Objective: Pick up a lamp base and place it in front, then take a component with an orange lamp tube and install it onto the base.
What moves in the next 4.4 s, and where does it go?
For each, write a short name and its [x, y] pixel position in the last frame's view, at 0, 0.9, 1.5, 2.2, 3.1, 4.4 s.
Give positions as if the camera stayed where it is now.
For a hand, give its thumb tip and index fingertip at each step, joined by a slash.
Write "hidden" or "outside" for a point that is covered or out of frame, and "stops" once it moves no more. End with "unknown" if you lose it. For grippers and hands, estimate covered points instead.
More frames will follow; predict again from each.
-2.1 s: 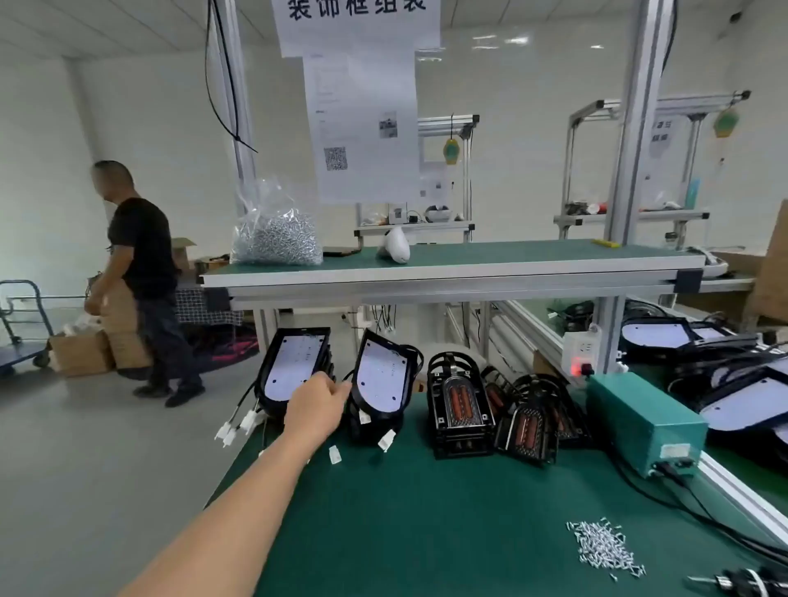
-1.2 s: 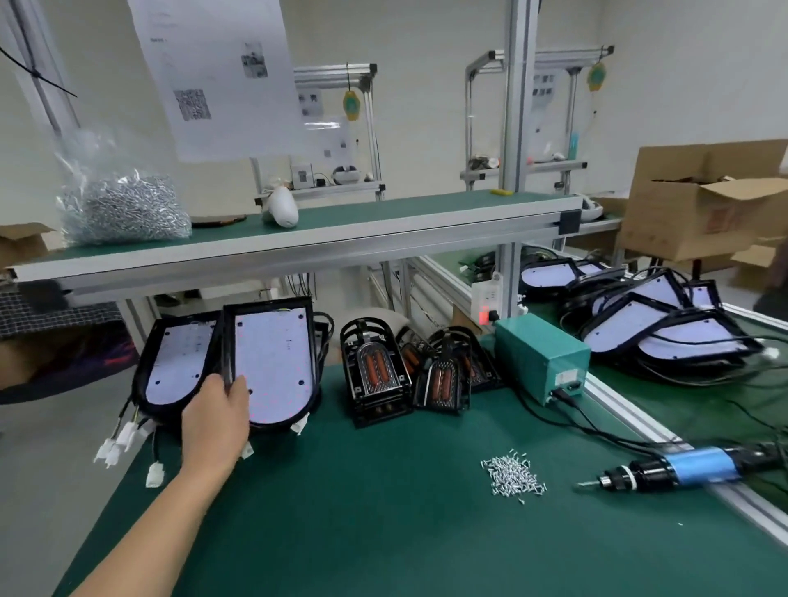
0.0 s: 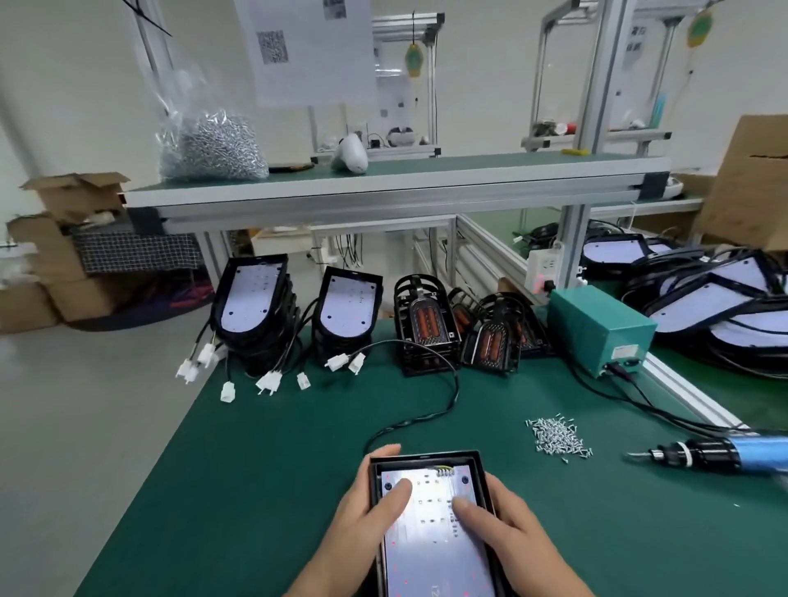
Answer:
black lamp base with white LED board: [433, 529] [424, 478] [433, 502] [437, 505] [438, 515] [438, 528]
black frame with orange lamp tubes: [426, 320] [426, 320] [424, 317] [422, 313] [466, 284] [432, 504]
left hand: [408, 485]/[407, 439] [383, 445]/[400, 436] [372, 427]/[372, 413] [368, 426]/[381, 417] [370, 430]/[381, 465] [380, 429]/[398, 450]
right hand: [452, 503]/[442, 475] [462, 332]/[465, 343] [453, 332]/[459, 337] [454, 324]/[455, 323] [523, 261]/[509, 254] [382, 429]/[392, 430]

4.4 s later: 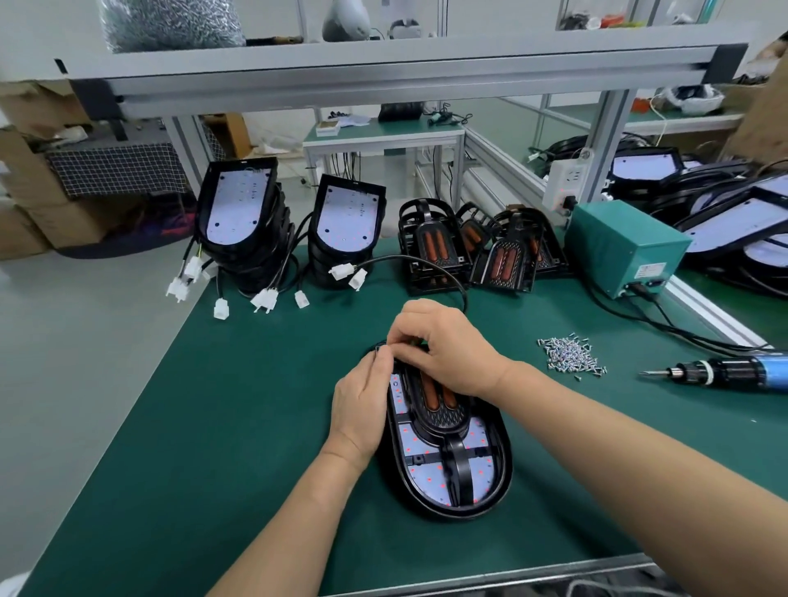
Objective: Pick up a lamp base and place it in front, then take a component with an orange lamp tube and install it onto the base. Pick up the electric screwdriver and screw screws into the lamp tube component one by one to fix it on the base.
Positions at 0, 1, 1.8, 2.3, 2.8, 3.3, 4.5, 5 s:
black lamp base with white LED board: [447, 441] [449, 421] [458, 403] [459, 405] [459, 407] [472, 403] stops
black frame with orange lamp tubes: [441, 418] [442, 401] [453, 386] [454, 387] [455, 387] [466, 385] stops
blue and black electric screwdriver: [745, 373] [745, 373] [745, 373] [745, 373] [745, 373] [745, 373] [767, 368] outside
left hand: [386, 344]/[404, 367] [399, 355]/[402, 355] [422, 361]/[417, 341] [423, 360]/[413, 337] [424, 356]/[412, 332] [434, 316]/[452, 330] [438, 346]/[448, 337] [437, 343]/[445, 339]
right hand: [388, 345]/[399, 346] [483, 397]/[476, 373] [553, 360]/[553, 356] [576, 355]/[570, 357] [571, 338]/[573, 344] [454, 329]/[451, 329] [742, 349]/outside [755, 344]/[774, 352]

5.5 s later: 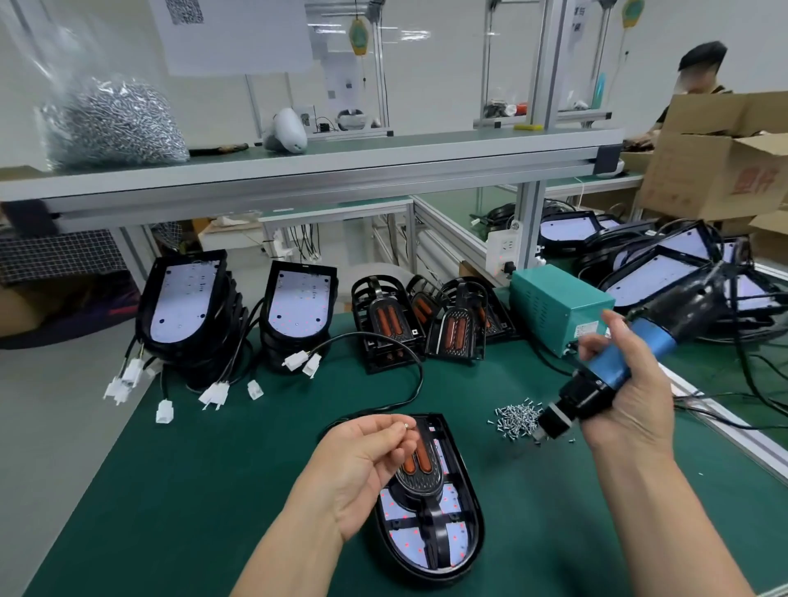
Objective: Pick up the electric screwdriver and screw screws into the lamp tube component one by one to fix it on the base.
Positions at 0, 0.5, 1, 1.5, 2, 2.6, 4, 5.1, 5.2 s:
blue and black electric screwdriver: [634, 348] [534, 311] [529, 312] [538, 315] [537, 319] [559, 300] [465, 305] [448, 310] [438, 312]
small silver screw: [409, 427] [414, 429] [410, 427] [406, 415] [405, 414] [426, 403] [432, 423] hidden hidden
left hand: [405, 432]/[415, 429] [408, 435]/[418, 430] [408, 439]/[417, 431] [405, 425]/[410, 413] [404, 422]/[406, 410] [387, 408]/[394, 405] [444, 447]/[414, 413] stops
right hand: [605, 320]/[604, 314] [500, 275]/[512, 281] [498, 273]/[508, 284] [513, 280]/[523, 288] [512, 283]/[522, 290] [528, 261]/[540, 275] [430, 292]/[446, 302] [410, 310]/[431, 315] [399, 314]/[421, 316]

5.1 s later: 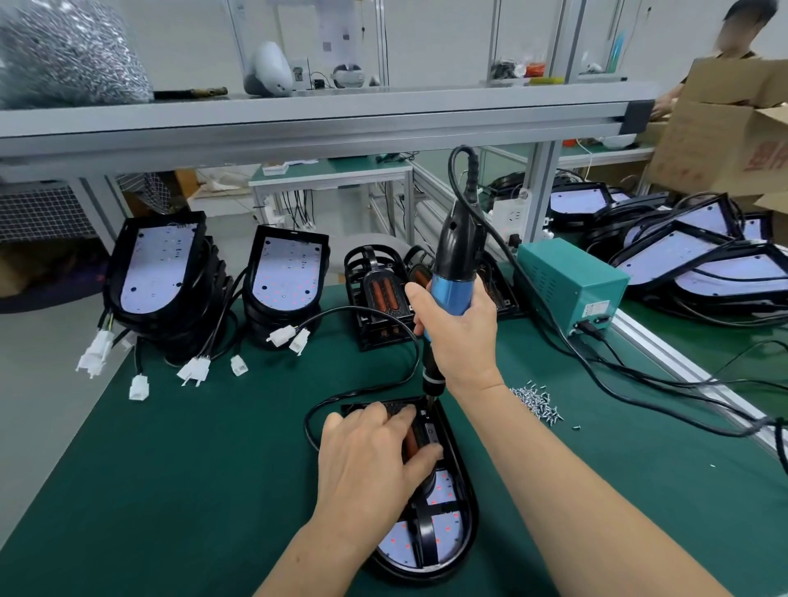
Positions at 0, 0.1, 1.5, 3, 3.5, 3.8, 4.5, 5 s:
blue and black electric screwdriver: [452, 286] [441, 288] [568, 272] [579, 291] [573, 272] [532, 316] [513, 354] [503, 354]
small silver screw: hidden hidden [418, 408] [422, 404] [454, 426] [467, 483] hidden hidden
left hand: [442, 435]/[408, 393] [441, 434]/[408, 391] [415, 402]/[428, 402] [409, 394]/[428, 393] [404, 410]/[404, 389] [425, 449]/[415, 404] stops
right hand: [408, 284]/[432, 291] [397, 288]/[421, 292] [534, 227]/[546, 236] [553, 248]/[564, 261] [528, 238]/[544, 240] [480, 298]/[501, 300] [462, 338]/[480, 339] [453, 339]/[473, 343]

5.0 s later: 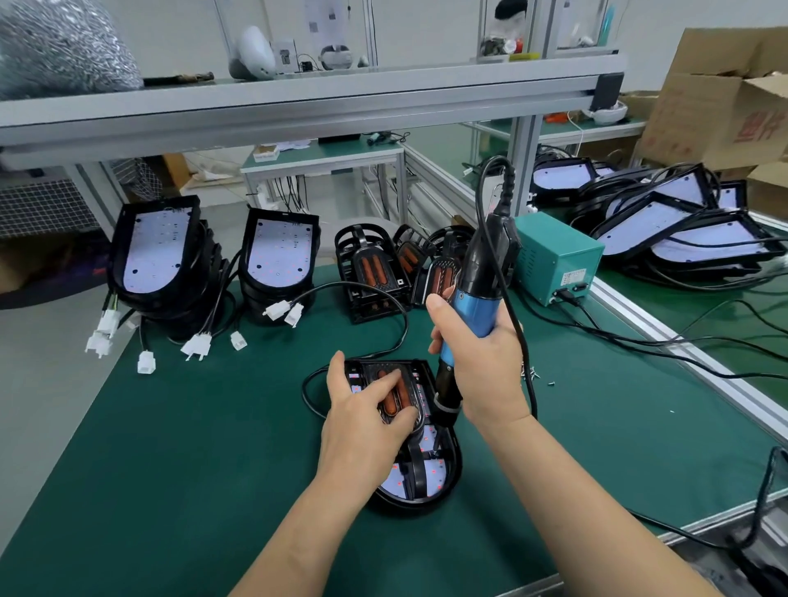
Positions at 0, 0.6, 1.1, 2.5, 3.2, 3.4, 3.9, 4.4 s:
black lamp base with white LED board: [419, 448] [419, 448] [389, 450] [412, 413] stops
black frame with orange lamp tubes: [411, 426] [411, 426] [393, 426] [448, 396] stops
blue and black electric screwdriver: [474, 310] [454, 314] [559, 299] [588, 353] [587, 352] [588, 351] [596, 348] [606, 280]
small silver screw: hidden hidden hidden hidden hidden hidden [491, 316] [460, 372]
left hand: [411, 403]/[400, 364] [412, 403]/[399, 364] [404, 423]/[399, 351] [459, 353]/[468, 348] [474, 350]/[481, 355] [484, 361]/[486, 362] [485, 322]/[496, 319] [463, 392]/[467, 377]
right hand: [429, 298]/[448, 303] [406, 309]/[426, 296] [528, 264]/[537, 275] [587, 314]/[578, 326] [587, 313]/[576, 324] [588, 314]/[577, 325] [598, 307]/[589, 320] [606, 229]/[601, 245]

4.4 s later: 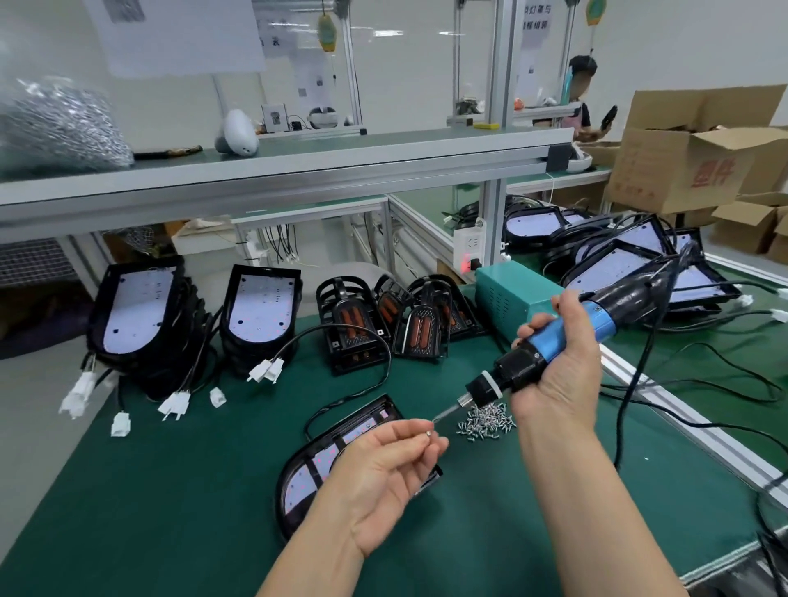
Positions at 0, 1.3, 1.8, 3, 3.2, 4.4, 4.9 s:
blue and black electric screwdriver: [564, 335] [546, 348] [536, 330] [428, 305] [425, 305] [437, 287] [588, 373]
small silver screw: [431, 430] [412, 436] [406, 425] [373, 413] [372, 412] hidden hidden
left hand: [434, 450]/[437, 435] [407, 445]/[408, 426] [366, 423]/[359, 397] [394, 446]/[366, 433] [394, 445]/[365, 434] [395, 442]/[369, 425] [425, 405]/[424, 390]
right hand: [558, 289]/[557, 301] [532, 306]/[541, 319] [519, 287]/[531, 298] [394, 287]/[412, 289] [392, 287]/[409, 291] [399, 272]/[413, 264] [585, 336]/[582, 347]

